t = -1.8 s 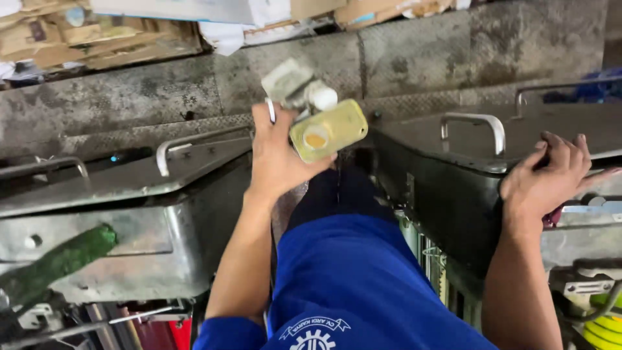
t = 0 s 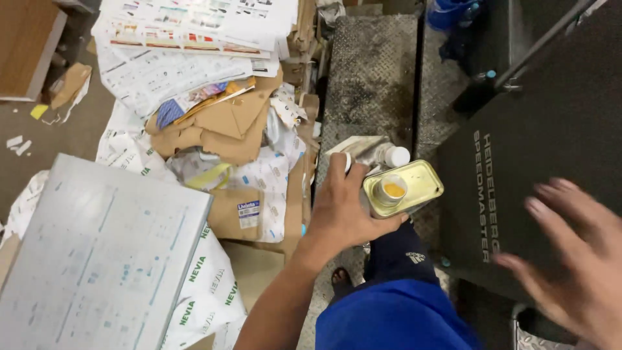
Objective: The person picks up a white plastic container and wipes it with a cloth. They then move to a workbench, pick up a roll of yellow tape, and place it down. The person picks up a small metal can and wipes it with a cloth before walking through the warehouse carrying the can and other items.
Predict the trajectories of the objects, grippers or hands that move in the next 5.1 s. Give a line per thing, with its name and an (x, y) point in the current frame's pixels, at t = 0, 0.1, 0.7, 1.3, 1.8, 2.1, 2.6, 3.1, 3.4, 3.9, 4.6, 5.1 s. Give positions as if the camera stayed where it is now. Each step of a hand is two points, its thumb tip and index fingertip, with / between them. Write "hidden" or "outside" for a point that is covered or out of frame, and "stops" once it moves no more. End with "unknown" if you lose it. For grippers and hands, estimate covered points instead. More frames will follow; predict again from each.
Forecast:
gold rectangular metal can: (402, 190) (398, 190) (392, 59) outside outside outside outside outside outside outside outside outside
stained white plastic container: (365, 155) (365, 144) (390, 15) outside outside outside outside outside outside outside outside outside
left hand: (402, 219)/(366, 171) (394, 217)/(366, 165) (386, 81)/(377, 37) outside outside outside outside outside outside outside outside outside
right hand: (482, 245)/(516, 186) (433, 240)/(474, 148) (398, 78)/(416, 9) outside outside outside outside outside outside outside outside outside

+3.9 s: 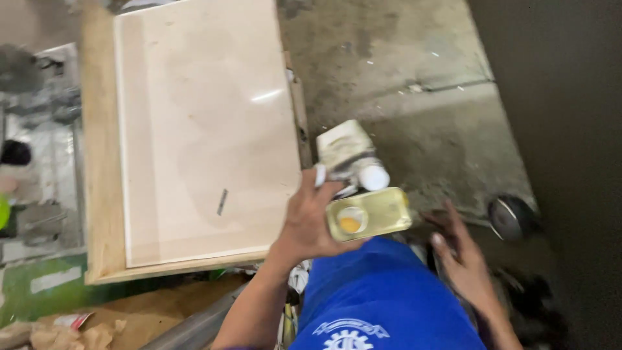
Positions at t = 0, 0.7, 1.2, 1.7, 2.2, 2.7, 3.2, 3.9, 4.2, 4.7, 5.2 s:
gold rectangular metal can: (368, 215) (329, 45) outside outside outside outside outside outside outside outside outside
stained white plastic container: (350, 158) (303, 17) outside outside outside outside outside outside outside outside outside
left hand: (366, 231)/(339, 182) (331, 63)/(303, 32) outside outside outside outside outside outside outside outside outside
right hand: (435, 239)/(444, 202) (406, 70)/(413, 48) (420, 55)/(428, 44) outside outside outside outside outside outside outside outside

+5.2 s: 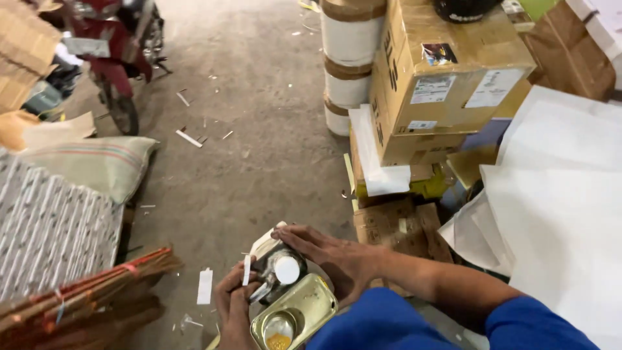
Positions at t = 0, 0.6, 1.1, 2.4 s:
gold rectangular metal can: (294, 314) (262, 143) (237, 28) outside
stained white plastic container: (276, 260) (262, 106) (241, 6) outside
left hand: (249, 287)/(254, 277) (251, 123)/(244, 111) (236, 40)/outside outside
right hand: (336, 320)/(283, 229) (268, 149)/(266, 78) (251, 48)/outside outside

